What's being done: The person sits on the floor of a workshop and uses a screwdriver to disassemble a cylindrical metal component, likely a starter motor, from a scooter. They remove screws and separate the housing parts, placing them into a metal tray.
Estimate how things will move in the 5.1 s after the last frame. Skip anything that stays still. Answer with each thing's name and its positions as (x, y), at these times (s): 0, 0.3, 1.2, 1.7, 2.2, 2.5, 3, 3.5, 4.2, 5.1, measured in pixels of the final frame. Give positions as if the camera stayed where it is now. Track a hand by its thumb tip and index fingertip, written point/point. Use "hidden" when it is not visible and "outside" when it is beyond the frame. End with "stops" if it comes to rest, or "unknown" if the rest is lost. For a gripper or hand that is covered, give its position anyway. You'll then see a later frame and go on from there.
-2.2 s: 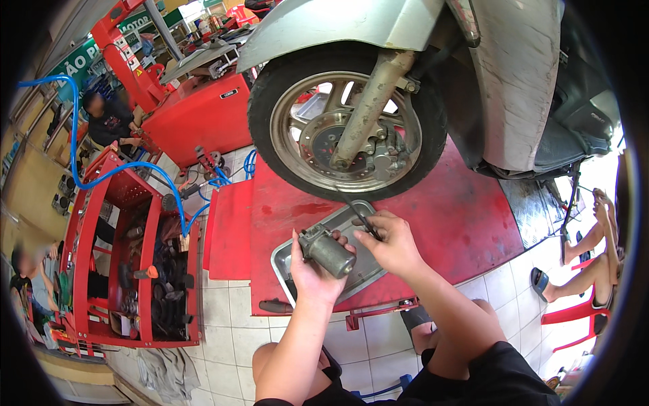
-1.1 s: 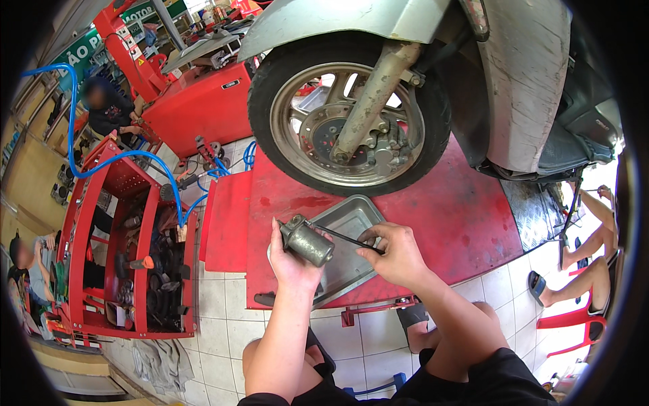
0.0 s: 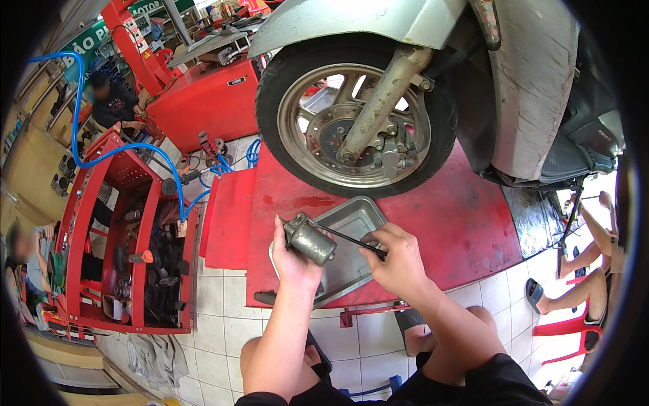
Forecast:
grey cylindrical starter motor: (310, 241) (310, 240) (312, 241) (314, 242) (319, 243) (319, 243) (320, 242) (320, 243) (322, 242) (294, 237)
long black screwdriver: (350, 240) (350, 239) (345, 245) (346, 247) (348, 247) (348, 247) (349, 246) (348, 246) (349, 246) (337, 245)
left hand: (273, 220)/(299, 217) (272, 220)/(299, 218) (275, 220)/(299, 217) (275, 221)/(301, 218) (280, 222)/(307, 218) (283, 221)/(309, 218) (282, 221)/(308, 218) (283, 221)/(310, 218) (287, 221)/(312, 218) (255, 221)/(282, 214)
right hand: (365, 250)/(368, 242) (366, 250)/(368, 241) (355, 261)/(357, 252) (355, 263)/(356, 258) (359, 259)/(359, 252) (359, 258)/(359, 248) (356, 256)/(356, 246) (358, 253)/(357, 244) (361, 253)/(357, 243) (359, 265)/(363, 252)

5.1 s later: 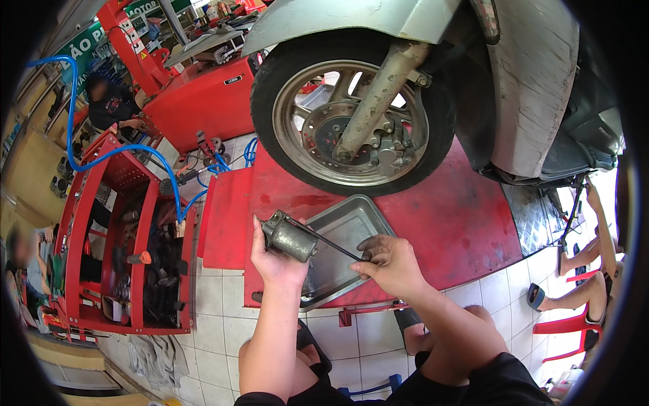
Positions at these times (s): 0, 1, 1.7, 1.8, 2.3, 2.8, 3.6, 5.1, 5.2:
grey cylindrical starter motor: (290, 238) (296, 239) (298, 240) (297, 240) (300, 239) (303, 239) (278, 243) (298, 236) (297, 235)
long black screwdriver: (334, 245) (337, 244) (337, 243) (337, 243) (340, 244) (342, 245) (378, 225) (389, 247) (388, 247)
left hand: (251, 221)/(278, 215) (257, 221)/(284, 214) (258, 222)/(288, 216) (258, 221)/(287, 216) (260, 221)/(290, 215) (267, 220)/(292, 215) (242, 226)/(264, 220) (260, 221)/(293, 207) (259, 221)/(292, 207)
right hand: (356, 265)/(360, 251) (358, 263)/(362, 248) (359, 258)/(363, 246) (360, 257)/(363, 246) (357, 260)/(361, 246) (358, 260)/(358, 256) (367, 242)/(384, 232) (392, 252)/(389, 249) (390, 251)/(388, 247)

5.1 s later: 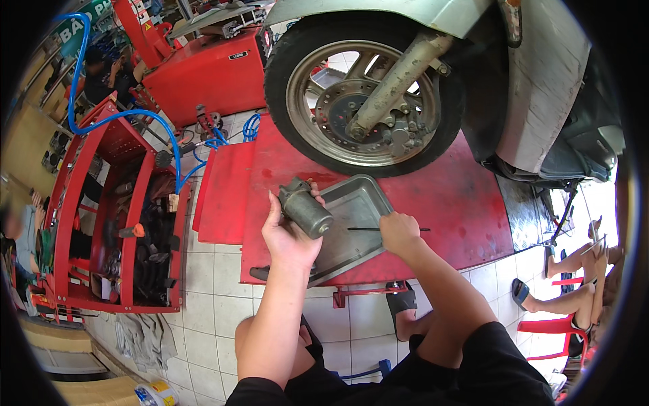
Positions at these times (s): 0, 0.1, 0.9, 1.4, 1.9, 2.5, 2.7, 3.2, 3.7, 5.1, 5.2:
grey cylindrical starter motor: (304, 209) (303, 208) (295, 206) (308, 208) (337, 221) (344, 225) stops
long black screwdriver: (387, 229) (387, 229) (386, 227) (369, 196) (361, 194) (359, 196) (360, 192) (346, 204) stops
left hand: (267, 192)/(300, 180) (265, 192)/(299, 180) (261, 189)/(294, 177) (273, 189)/(303, 180) (309, 194)/(327, 194) (312, 200)/(337, 196) (312, 201)/(336, 196) (317, 204)/(339, 200) (315, 203)/(338, 200) (320, 202)/(343, 199) (322, 202)/(344, 199)
right hand: (390, 234)/(388, 231) (389, 233)/(387, 229) (387, 230)/(385, 226) (375, 211)/(377, 206) (342, 221)/(346, 209) (345, 218)/(352, 207) (345, 219)/(356, 210) (342, 219)/(355, 210) (342, 216)/(357, 210) stops

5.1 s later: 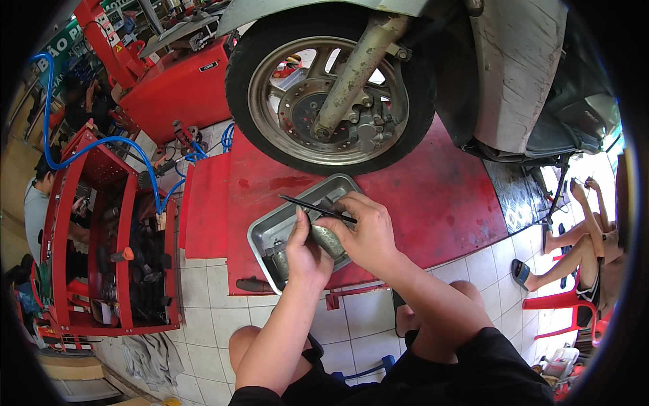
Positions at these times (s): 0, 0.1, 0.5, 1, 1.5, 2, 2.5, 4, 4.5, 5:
grey cylindrical starter motor: (323, 232) (324, 232) (329, 234) (328, 237) (330, 237) (331, 237) (329, 236) (293, 221) (287, 221) (286, 221)
long black screwdriver: (320, 210) (320, 211) (322, 206) (325, 208) (323, 216) (325, 213) (323, 216) (329, 220) (327, 223) (327, 227)
left hand: (294, 209)/(318, 203) (295, 209)/(319, 203) (302, 213)/(323, 205) (301, 213)/(325, 204) (302, 214)/(324, 204) (303, 214)/(325, 203) (302, 214)/(324, 205) (272, 202)/(283, 196) (275, 201)/(278, 196) (274, 201)/(277, 197)
right hand: (321, 223)/(336, 211) (321, 222)/(336, 212) (326, 217)/(340, 214) (330, 227)/(342, 215) (328, 229)/(342, 218) (330, 223)/(342, 218) (329, 226)/(342, 217) (346, 231)/(352, 222) (341, 233)/(342, 225) (339, 236)/(341, 220)

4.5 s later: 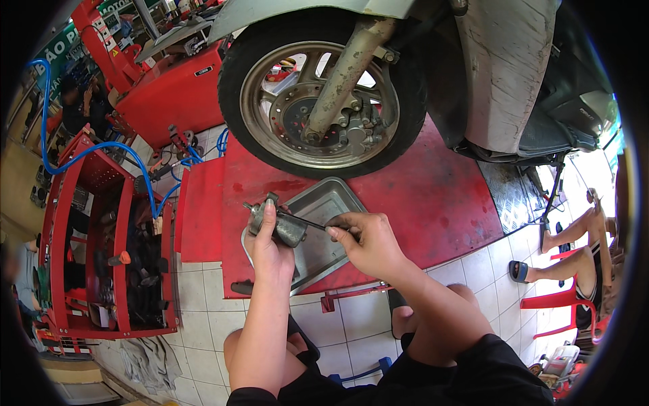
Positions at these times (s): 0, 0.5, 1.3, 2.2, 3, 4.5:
left hand: (267, 205)/(270, 200) (266, 205)/(270, 201) (259, 203)/(269, 202) (252, 203)/(267, 202) stops

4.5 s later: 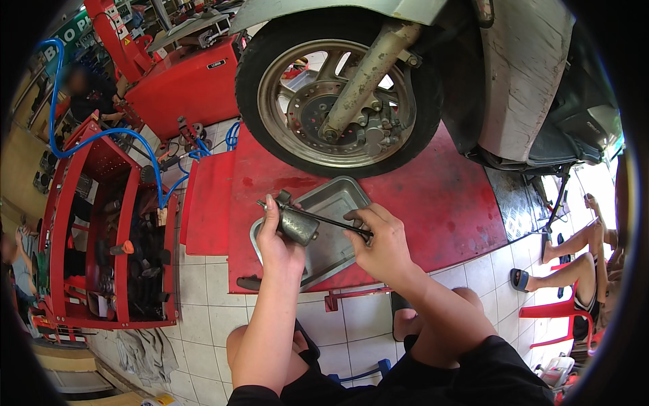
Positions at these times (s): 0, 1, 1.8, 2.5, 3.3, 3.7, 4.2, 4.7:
grey cylindrical starter motor: (292, 222) (292, 221) (298, 221) (284, 221) (289, 222) (297, 210) (368, 243) (356, 249)
long black screwdriver: (331, 221) (332, 226) (324, 235) (359, 235) (353, 230) (360, 227) (345, 216) (336, 219)
left hand: (265, 198)/(282, 196) (264, 198)/(281, 195) (268, 206)/(279, 191) (253, 204)/(267, 200) (257, 203)/(270, 198) (258, 205)/(278, 189) (328, 219)/(357, 212) (325, 225)/(351, 221)
right hand: (349, 232)/(350, 218) (347, 234)/(348, 228) (341, 248)/(340, 249) (359, 242)/(367, 230) (359, 233)/(356, 228) (355, 236)/(358, 228) (355, 215)/(351, 218) (356, 219)/(349, 228)

